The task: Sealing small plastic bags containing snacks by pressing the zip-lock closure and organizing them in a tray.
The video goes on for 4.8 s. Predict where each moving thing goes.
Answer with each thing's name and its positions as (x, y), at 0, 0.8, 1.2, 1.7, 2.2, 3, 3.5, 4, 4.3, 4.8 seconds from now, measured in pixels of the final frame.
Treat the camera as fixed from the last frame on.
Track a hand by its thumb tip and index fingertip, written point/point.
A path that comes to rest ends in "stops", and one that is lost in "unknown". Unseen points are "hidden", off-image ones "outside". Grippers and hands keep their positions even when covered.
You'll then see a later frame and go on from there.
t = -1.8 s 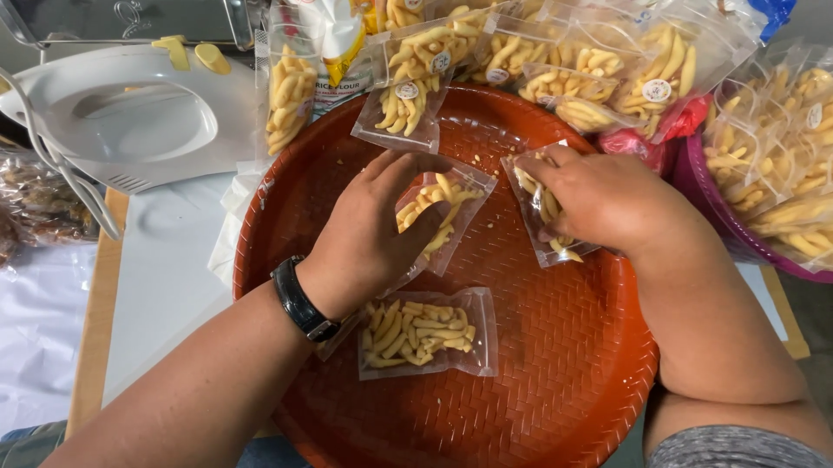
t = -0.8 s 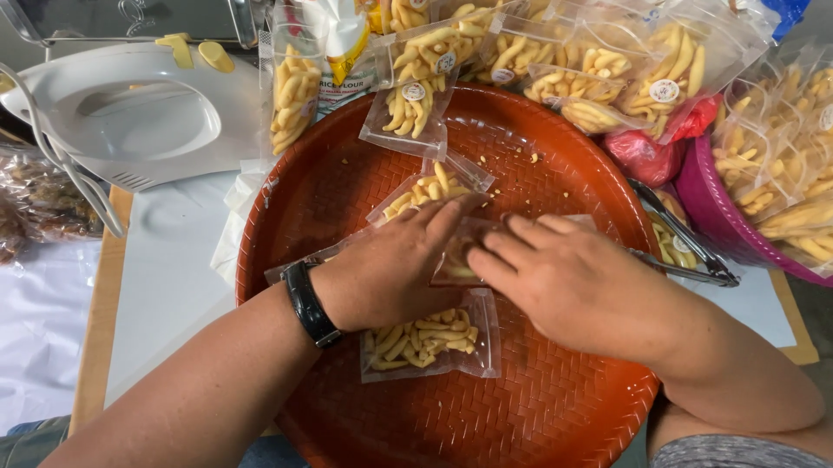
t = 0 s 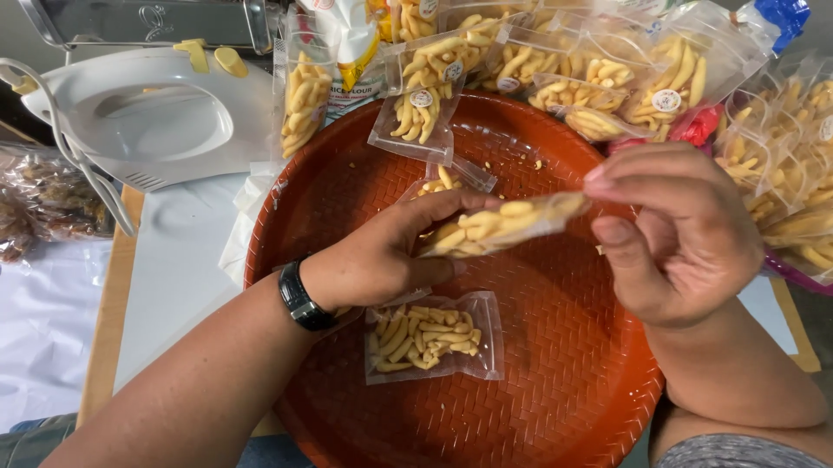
clear zip bag of yellow snacks: (497, 226) (479, 208) (485, 219) (490, 225) (492, 238) (478, 260) (480, 241) (481, 236) (486, 237) (490, 247)
left hand: (455, 267)/(501, 211) (466, 248)/(481, 195) (476, 240)/(494, 201) (481, 259)/(511, 234) (479, 260)/(515, 244) (493, 271)/(499, 244) (475, 230)/(488, 212) (477, 242)/(482, 204) (482, 252)/(493, 214) (486, 254)/(497, 221)
right hand: (597, 214)/(608, 193) (558, 195)/(571, 191) (534, 233)/(540, 209) (526, 247)/(533, 195) (535, 247)/(546, 210) (501, 265)/(489, 241) (522, 224)/(537, 176) (514, 215)/(522, 202) (520, 216)/(528, 213) (513, 225)/(513, 222)

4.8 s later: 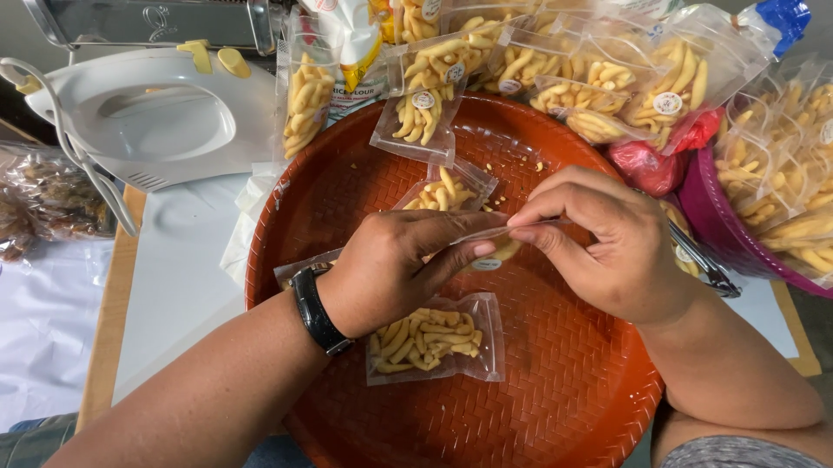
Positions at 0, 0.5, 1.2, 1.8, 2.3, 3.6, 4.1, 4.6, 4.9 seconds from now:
clear zip bag of yellow snacks: (491, 248) (488, 247) (487, 264) (493, 282) (491, 289) (505, 210) stops
clear zip bag of yellow snacks: (307, 99) (307, 99) (307, 99) (307, 99) (307, 99) (278, 79) (474, 229) (478, 248) (474, 263)
left hand: (487, 255)/(498, 222) (476, 239)/(488, 212) (484, 252)/(486, 242) (488, 271)/(477, 258) (496, 277)/(475, 268) (233, 65)/(221, 62) (455, 207)/(447, 205) (490, 257)/(474, 215) (486, 255)/(468, 240)
right hand: (514, 226)/(514, 223) (510, 235)/(508, 217) (501, 250)/(502, 235) (507, 252)/(519, 254) (504, 259)/(511, 262) (500, 214)/(497, 153) (517, 230)/(530, 202) (506, 248)/(516, 238) (506, 245)/(516, 190)

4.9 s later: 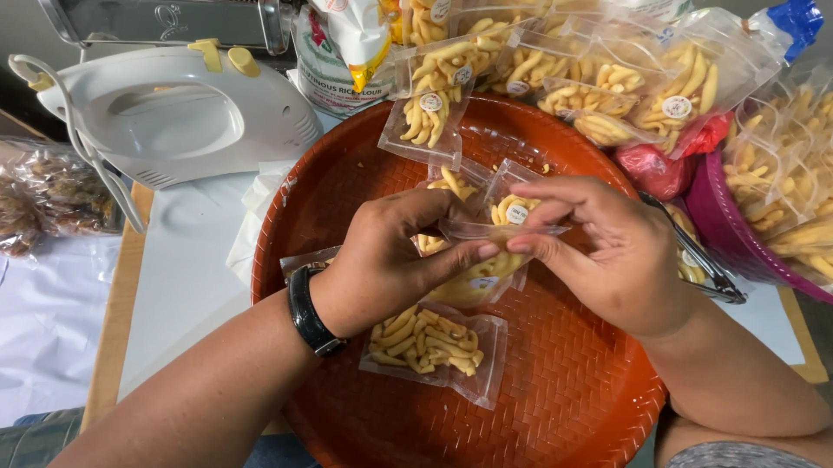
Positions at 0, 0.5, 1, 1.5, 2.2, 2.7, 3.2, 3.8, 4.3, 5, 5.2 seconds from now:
left hand: (493, 256)/(474, 241) (495, 260)/(497, 233) (490, 250)/(481, 237) (486, 243)/(484, 231) (486, 251)/(479, 239) (490, 245)/(473, 238) (486, 261)/(478, 251) (476, 233)/(457, 230) (497, 262)/(474, 235) (476, 234)/(462, 227) (473, 228)/(451, 236)
right hand: (513, 247)/(523, 192) (507, 246)/(505, 232) (513, 235)/(508, 224) (516, 231)/(509, 222) (500, 255)/(505, 234) (520, 234)/(521, 239) (517, 244)/(518, 256) (515, 237)/(514, 218) (527, 237)/(519, 240) (522, 236)/(524, 221) (515, 239)/(519, 224)

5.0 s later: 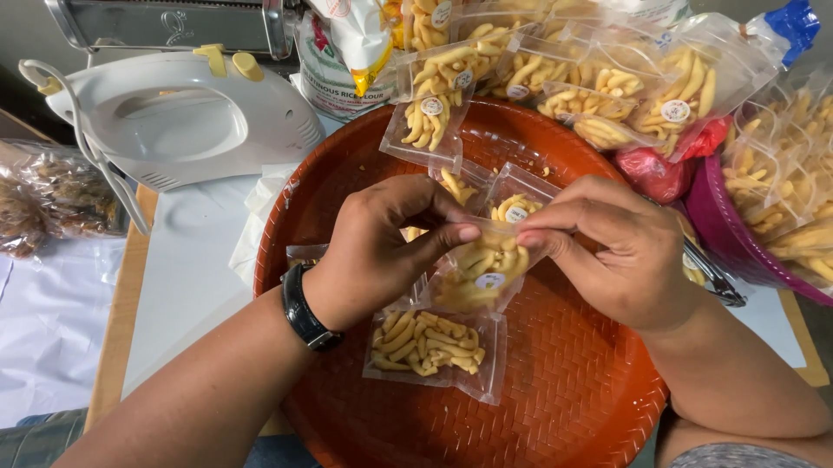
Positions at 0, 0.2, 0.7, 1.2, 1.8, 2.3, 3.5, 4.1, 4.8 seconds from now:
clear zip bag of yellow snacks: (482, 268) (478, 272) (494, 256) (500, 261) (490, 306) stops
clear zip bag of yellow snacks: (428, 23) (428, 23) (428, 23) (428, 23) (428, 23) (428, 23) (502, 191) (526, 214) (498, 221)
clear zip bag of yellow snacks: (456, 64) (456, 64) (456, 64) (456, 64) (456, 64) (456, 64) (461, 104) (423, 134) (423, 134)
left hand: (477, 236)/(463, 229) (473, 230)/(452, 238) (485, 250)/(454, 230) (387, 134)/(383, 119) (398, 157)/(402, 122) (413, 144)/(417, 105) (474, 176)/(522, 160) (521, 246)/(496, 133) (503, 244)/(492, 182)
right hand: (522, 238)/(525, 223) (516, 241)/(519, 226) (533, 210)/(542, 196) (546, 186)/(534, 189) (505, 219)/(494, 172) (502, 234)/(488, 188) (499, 225)/(560, 112) (497, 256)/(491, 197) (508, 256)/(535, 207)

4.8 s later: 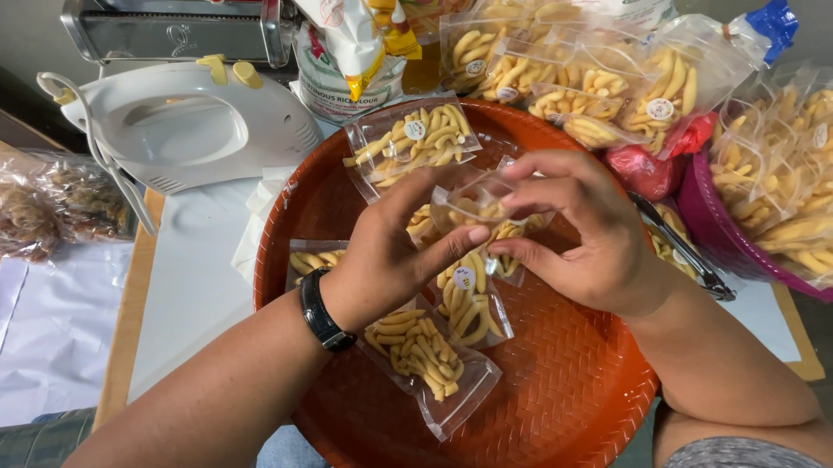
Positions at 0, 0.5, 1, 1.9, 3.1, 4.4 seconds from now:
clear zip bag of yellow snacks: (479, 214) (475, 222) (485, 243) (469, 221) (469, 229) (472, 234)
left hand: (484, 236)/(473, 178) (484, 246)/(481, 183) (494, 274)/(488, 204) (485, 250)/(475, 200) (480, 244)/(454, 223) (477, 239)/(474, 218)
right hand: (492, 249)/(514, 200) (498, 241)/(503, 217) (497, 256)/(478, 241) (494, 244)/(499, 213) (509, 220)/(514, 218) (510, 225)/(514, 222)

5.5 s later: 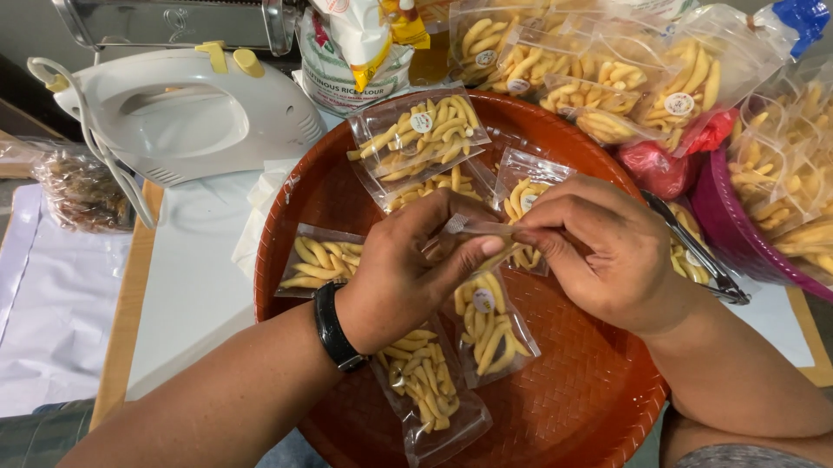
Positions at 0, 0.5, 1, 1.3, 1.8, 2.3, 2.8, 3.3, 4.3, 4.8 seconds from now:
clear zip bag of yellow snacks: (479, 241) (480, 247) (487, 244) (490, 254) (481, 252) (478, 265) (508, 217) (445, 211) (439, 258) (435, 255)
left hand: (497, 247)/(476, 234) (490, 252)/(469, 253) (506, 263)/(499, 236) (495, 255)/(481, 253) (485, 257)/(477, 249) (477, 233)/(474, 231) (498, 260)/(468, 229) (450, 218)/(441, 144) (452, 160)/(465, 146) (454, 42)/(507, 16)
right hand: (522, 223)/(522, 228) (504, 258)/(514, 245) (515, 241)/(524, 246) (516, 247)/(524, 250) (511, 247)/(517, 241) (534, 230)/(528, 235) (557, 203)/(559, 193) (587, 151)/(617, 97) (481, 287)/(453, 257) (495, 284)/(454, 259)

